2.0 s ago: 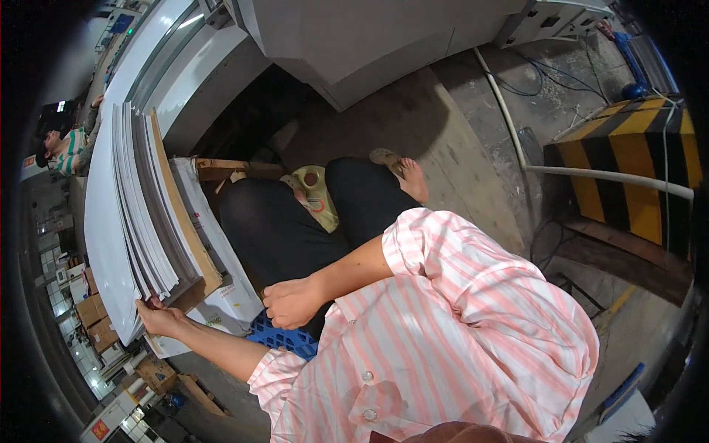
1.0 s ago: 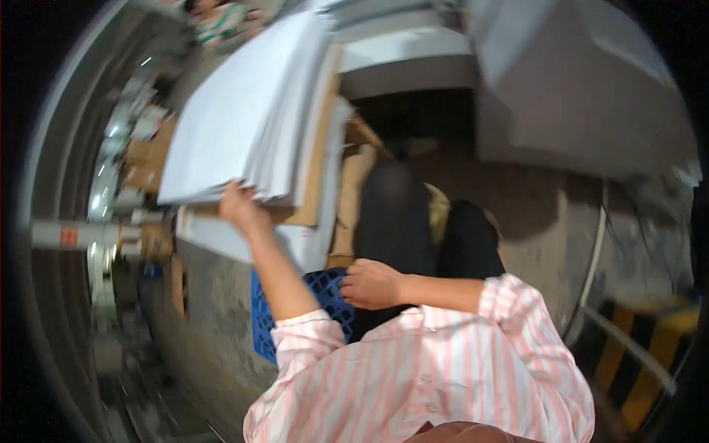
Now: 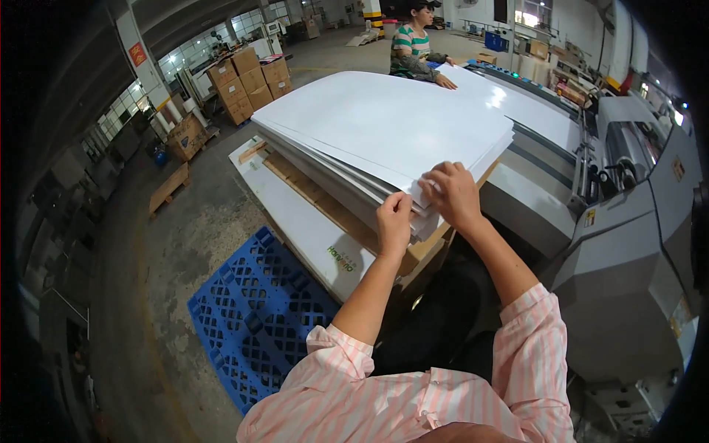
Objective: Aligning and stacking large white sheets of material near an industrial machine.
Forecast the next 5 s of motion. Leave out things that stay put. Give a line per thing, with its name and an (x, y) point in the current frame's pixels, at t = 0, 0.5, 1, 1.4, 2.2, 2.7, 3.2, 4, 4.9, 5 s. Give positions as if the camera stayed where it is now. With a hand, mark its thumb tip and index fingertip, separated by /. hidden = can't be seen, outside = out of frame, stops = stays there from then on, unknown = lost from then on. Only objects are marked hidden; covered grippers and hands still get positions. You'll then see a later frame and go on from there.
bunch of large white sheets: (388, 124) (380, 125) (382, 125) (366, 116) (377, 124) (372, 122) (372, 122) (376, 127) (368, 120) (369, 120)
left hand: (408, 197)/(413, 198) (402, 197)/(386, 188) (405, 193)/(397, 185) (409, 190)/(398, 185) (406, 190)/(416, 194) (415, 199)/(419, 206) (413, 195)/(414, 188) (401, 197)/(390, 187) (410, 197)/(418, 201) (412, 198)/(418, 205)
right hand: (428, 184)/(430, 178) (430, 188)/(430, 182) (424, 183)/(430, 187) (435, 162)/(434, 161) (425, 184)/(429, 184) (432, 175)/(440, 178) (435, 170)/(434, 169) (423, 201)/(429, 197) (431, 163)/(438, 164) (431, 174)/(437, 174)

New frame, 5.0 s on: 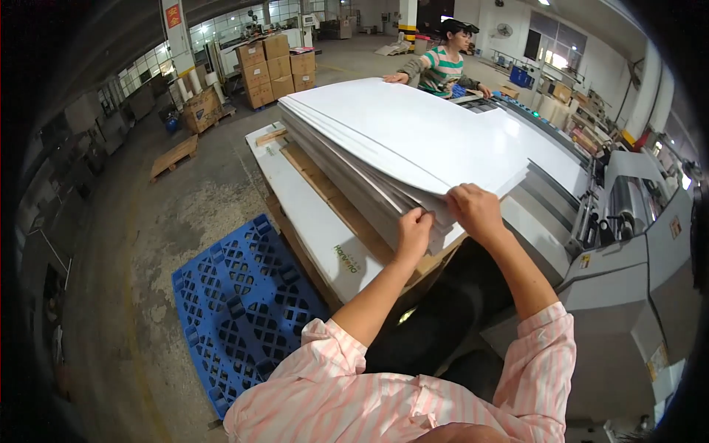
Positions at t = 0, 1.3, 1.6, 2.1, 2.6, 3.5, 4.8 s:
left hand: (428, 213)/(433, 220) (425, 213)/(410, 198) (420, 208)/(408, 199) (422, 205)/(413, 196) (424, 202)/(407, 195) (430, 204)/(434, 201) (423, 202)/(413, 193)
right hand: (452, 193)/(458, 194) (447, 206)/(455, 208) (450, 207)/(457, 210) (442, 209)/(448, 210) (450, 206)/(453, 206) (451, 198)/(453, 196) (443, 209)/(447, 207)

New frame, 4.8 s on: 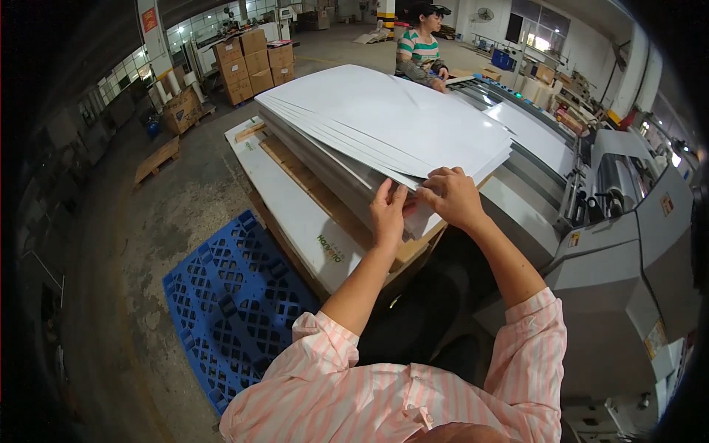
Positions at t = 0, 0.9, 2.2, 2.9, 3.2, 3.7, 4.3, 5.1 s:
bunch of large white sheets: (385, 122) (376, 116) (379, 109) (385, 119) (387, 121) (385, 116) (385, 114) (388, 121)
left hand: (403, 186)/(394, 178) (414, 192)/(420, 200) (418, 204)/(419, 191) (402, 193)/(390, 183) (405, 192)/(401, 183) (408, 189)/(400, 180) (411, 196)/(393, 184) (406, 192)/(395, 182)
right hand: (424, 192)/(428, 190) (433, 182)/(432, 173) (434, 151)/(431, 154) (440, 198)/(427, 191) (428, 199)/(427, 190) (432, 181)/(434, 173) (435, 167)/(437, 171) (426, 195)/(424, 189)

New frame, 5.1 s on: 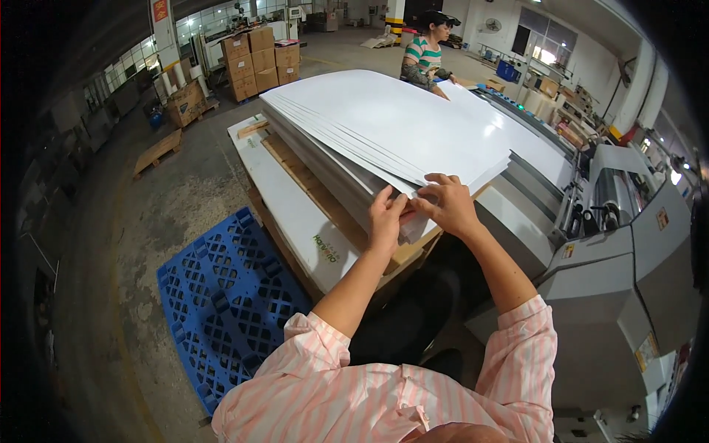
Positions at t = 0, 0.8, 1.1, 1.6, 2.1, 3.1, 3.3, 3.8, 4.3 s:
bunch of large white sheets: (390, 125) (383, 104) (382, 124) (391, 128) (403, 122) (393, 124) (389, 123) (389, 118) (388, 102)
left hand: (404, 196)/(394, 186) (405, 200)/(405, 196) (408, 202)/(407, 197) (401, 198)/(399, 186) (413, 231)/(414, 210) (396, 187)/(390, 178) (397, 186)/(394, 177) (397, 186)/(384, 180) (404, 195)/(406, 203)
right hand: (423, 200)/(422, 195) (438, 148)/(434, 153) (433, 188)/(429, 180) (419, 209)/(419, 186) (429, 176)/(423, 170) (434, 195)/(427, 188) (422, 194)/(424, 188) (428, 181)/(432, 171) (442, 143)/(441, 149)

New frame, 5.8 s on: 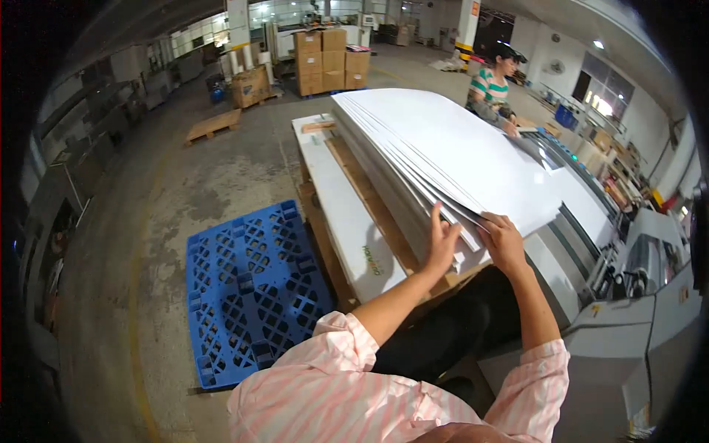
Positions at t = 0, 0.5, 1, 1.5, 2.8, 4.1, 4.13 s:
bunch of large white sheets: (443, 153) (459, 156) (458, 156) (456, 153) (458, 130) (466, 163) (464, 163)
left hand: (460, 225)/(442, 205) (458, 223)/(457, 218) (458, 223)/(456, 218) (459, 222)/(454, 217) (464, 232)/(467, 225) stops
right hand: (484, 232)/(481, 221) (486, 238)/(481, 229) (475, 239)/(480, 234) (489, 224)/(496, 219) (508, 187)/(501, 195) (485, 244)/(482, 228) (485, 245)/(481, 228)

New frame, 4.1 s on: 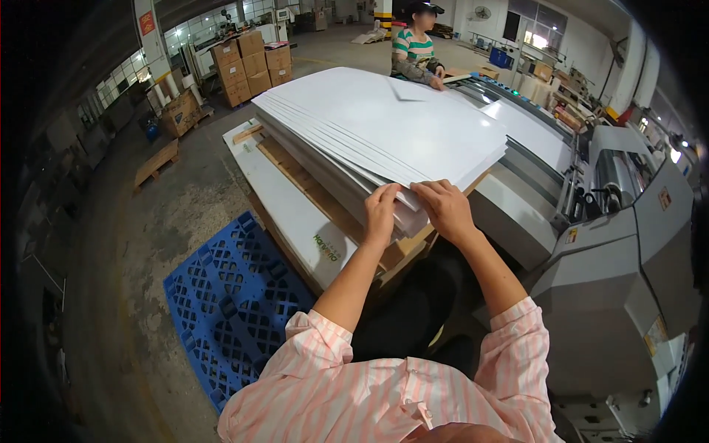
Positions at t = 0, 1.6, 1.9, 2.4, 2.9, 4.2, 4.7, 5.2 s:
bunch of large white sheets: (382, 125) (377, 123) (374, 124) (377, 124) (373, 119) (370, 117) (374, 112) (375, 120)
left hand: (397, 188)/(402, 187) (393, 191)/(370, 178) (394, 188)/(387, 180) (394, 185)/(398, 184) (400, 185)/(405, 191) (400, 188)/(404, 185) (407, 194)/(409, 187) (391, 187)/(376, 175)
right hand: (427, 201)/(417, 185) (419, 177)/(421, 177) (415, 180)/(419, 180) (412, 185)/(418, 183) (419, 173)/(426, 170) (425, 192)/(416, 176) (425, 172)/(423, 169) (430, 195)/(412, 184)

